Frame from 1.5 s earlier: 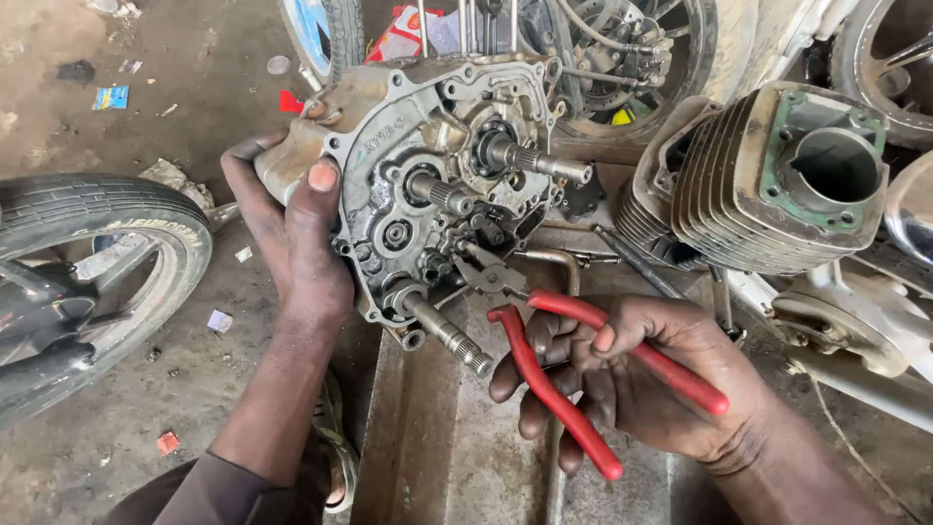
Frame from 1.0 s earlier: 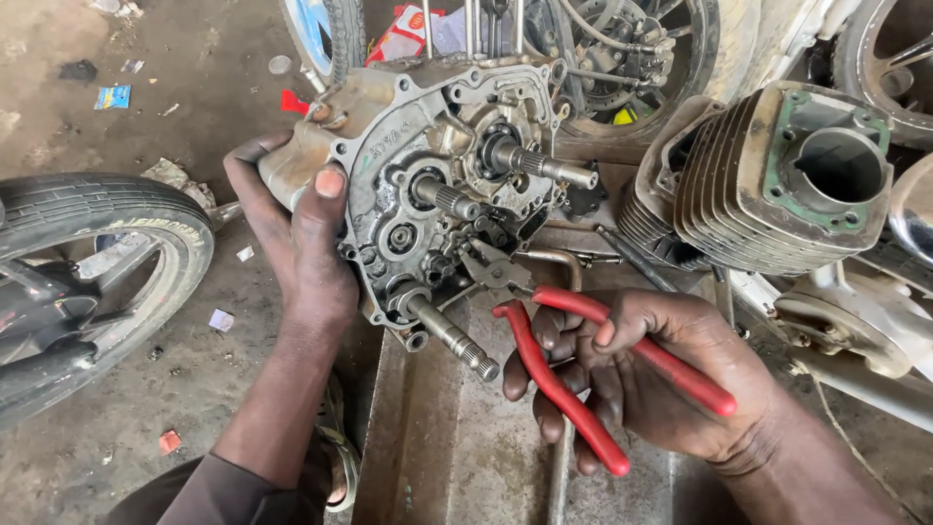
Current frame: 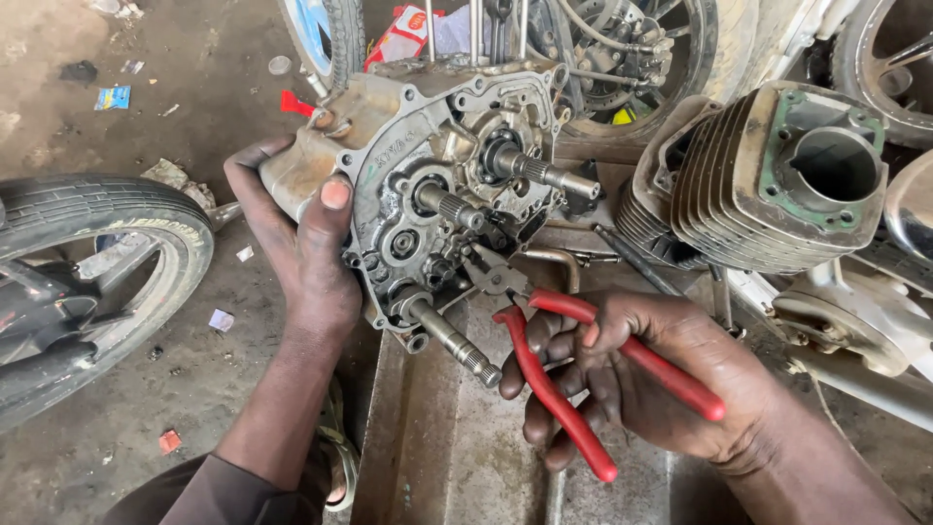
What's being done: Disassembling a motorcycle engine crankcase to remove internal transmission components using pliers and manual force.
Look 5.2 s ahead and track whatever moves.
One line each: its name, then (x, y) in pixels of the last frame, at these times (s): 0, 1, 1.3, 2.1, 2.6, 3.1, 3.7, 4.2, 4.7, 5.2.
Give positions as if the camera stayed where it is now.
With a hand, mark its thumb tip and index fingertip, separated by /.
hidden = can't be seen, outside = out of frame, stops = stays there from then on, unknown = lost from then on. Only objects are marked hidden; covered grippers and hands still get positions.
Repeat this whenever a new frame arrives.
red-handled pliers: (554, 330) (543, 353) (530, 361) (563, 323) (564, 313) (570, 311) (568, 318) (545, 358) (543, 358) (558, 334)
left hand: (335, 189)/(288, 153) (346, 199)/(294, 157) (348, 201)/(297, 158) (345, 199)/(294, 156) (344, 202)/(293, 159) (345, 202)/(293, 157) (343, 205)/(294, 160) (345, 205)/(295, 160) (346, 205)/(294, 160) (343, 194)/(294, 154)
right hand: (594, 343)/(525, 375) (540, 371)/(538, 386) (511, 417)/(541, 416) (607, 321)/(565, 345) (603, 303)/(509, 312) (614, 309)/(586, 325) (606, 327)/(588, 330) (552, 392)/(552, 397) (535, 413)/(553, 403) (598, 351)/(533, 350)

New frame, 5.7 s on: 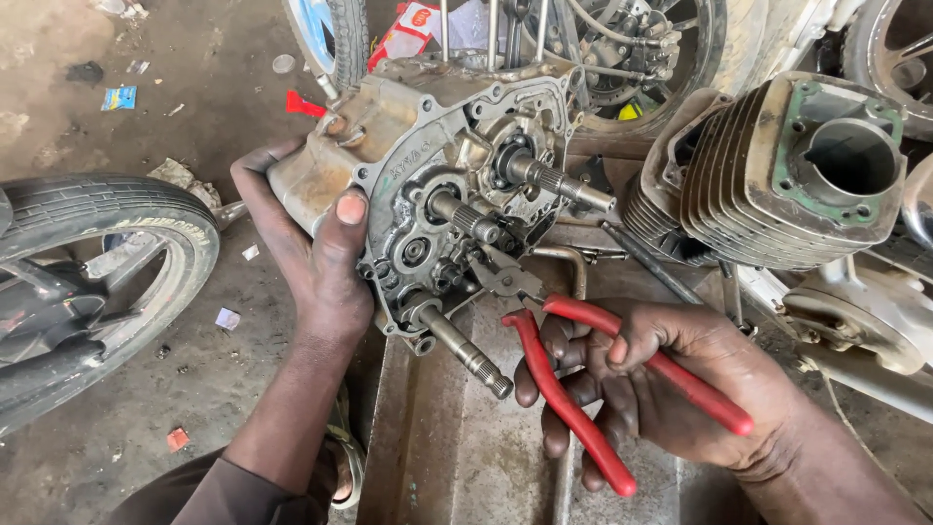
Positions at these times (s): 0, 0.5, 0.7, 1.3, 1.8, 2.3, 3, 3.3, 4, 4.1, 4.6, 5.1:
red-handled pliers: (570, 334) (570, 327) (565, 327) (561, 331) (560, 330) (564, 324) (539, 366) (553, 358) (578, 319) (577, 317) (575, 322) (574, 327)
left hand: (351, 203)/(299, 156) (348, 195)/(297, 155) (339, 189)/(295, 155) (331, 180)/(289, 148) (333, 179)/(293, 150) (353, 209)/(296, 158) (349, 206)/(298, 159) (344, 201)/(293, 157) (345, 195)/(295, 157) (346, 200)/(299, 156) stops
right hand: (612, 354)/(569, 366) (614, 336)/(542, 343) (599, 330)/(527, 333) (586, 350)/(525, 345) (599, 341)/(533, 361) (598, 328)/(554, 345) (571, 425)/(560, 359) (567, 407)/(532, 395) (633, 324)/(528, 334) (635, 321)/(532, 328) (616, 327)/(582, 339) (619, 348)/(593, 344)

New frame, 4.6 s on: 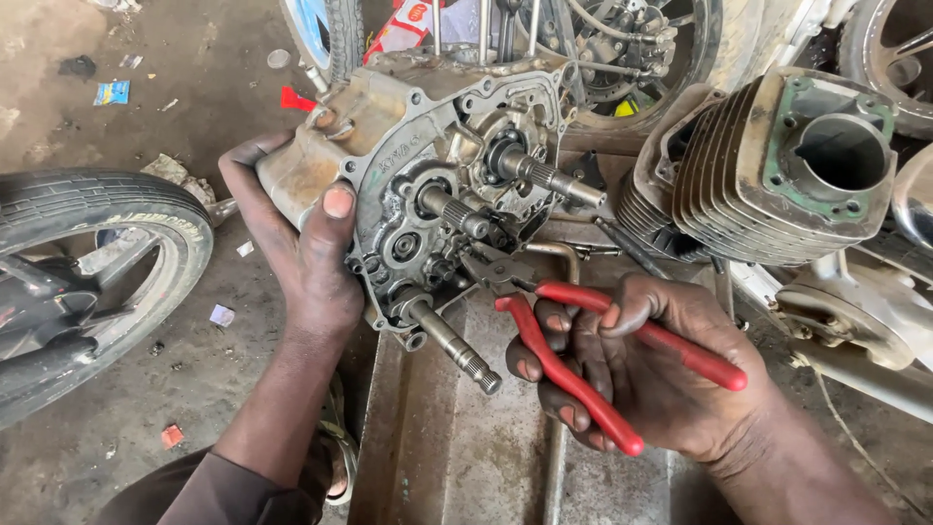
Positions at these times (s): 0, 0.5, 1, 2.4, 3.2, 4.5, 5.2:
red-handled pliers: (566, 315) (565, 320) (567, 322) (548, 323) (554, 348) (549, 345) (558, 335)
right hand: (606, 320)/(573, 332) (609, 341)/(584, 337) (615, 339)/(535, 332) (570, 335)/(535, 326) (556, 372)/(531, 357) (586, 367)/(509, 351) (581, 360)/(536, 361)

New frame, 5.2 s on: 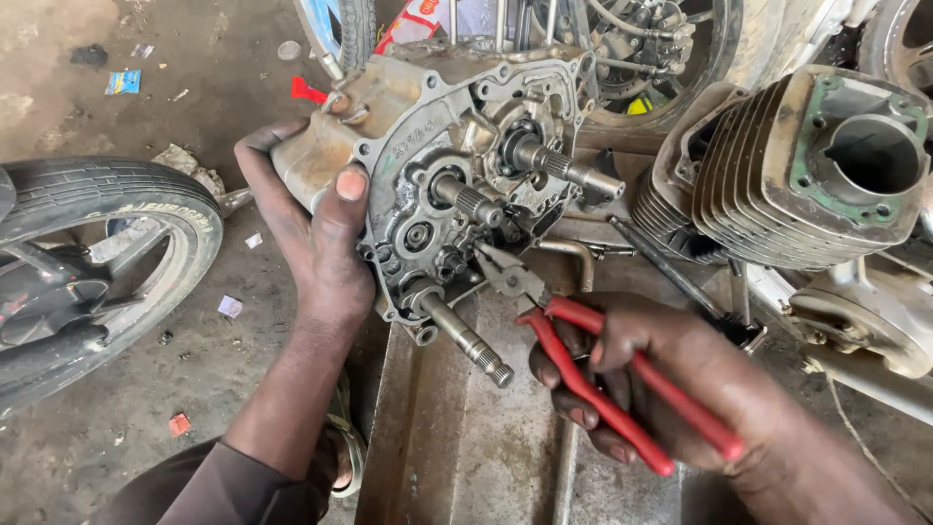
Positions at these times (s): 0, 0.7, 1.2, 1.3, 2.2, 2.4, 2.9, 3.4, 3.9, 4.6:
red-handled pliers: (571, 335) (576, 336) (578, 325) (584, 321) (569, 338) (572, 342) (575, 328) (565, 344) (578, 331) (579, 318)
left hand: (351, 180)/(302, 135) (353, 190)/(303, 139) (353, 187)/(303, 139) (353, 181)/(304, 137) (351, 186)/(302, 139) (352, 179)/(303, 136) (345, 174)/(300, 136) (344, 175)/(299, 137) (343, 173)/(298, 135) (338, 163)/(301, 132)
right hand: (595, 361)/(548, 361) (618, 351)/(529, 347) (641, 344)/(621, 370) (642, 340)/(562, 340) (620, 394)/(533, 331) (632, 378)/(538, 334) (643, 348)/(615, 377) (583, 411)/(555, 397) (638, 364)/(595, 348) (629, 329)/(550, 320)

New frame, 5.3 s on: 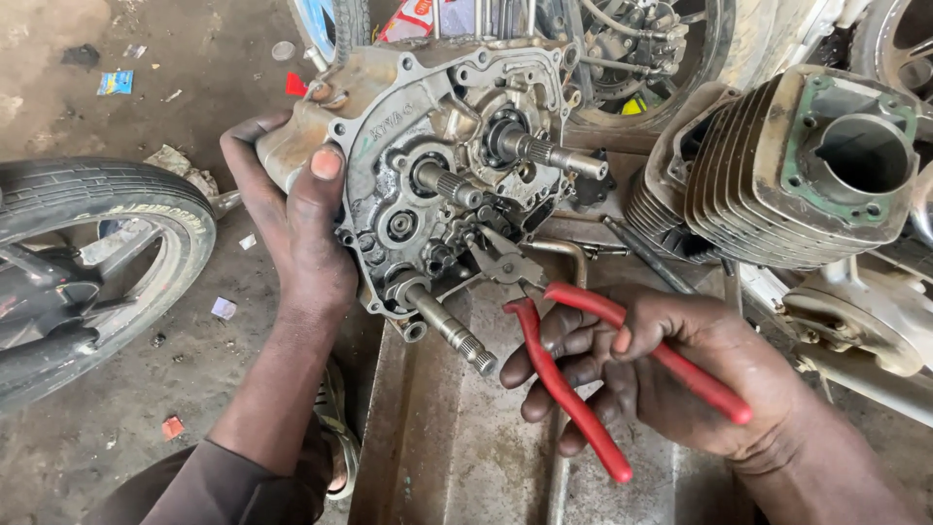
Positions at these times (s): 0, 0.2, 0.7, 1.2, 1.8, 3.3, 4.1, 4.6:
red-handled pliers: (569, 324) (575, 317) (576, 313) (576, 316) (568, 316) (564, 344) (550, 329) (627, 325)
right hand: (616, 348)/(537, 323) (627, 333)/(542, 326) (637, 335)/(524, 314) (634, 339)/(518, 317) (630, 340)/(514, 324) (577, 378)/(573, 383) (565, 372)/(519, 275) (474, 250)/(469, 251)

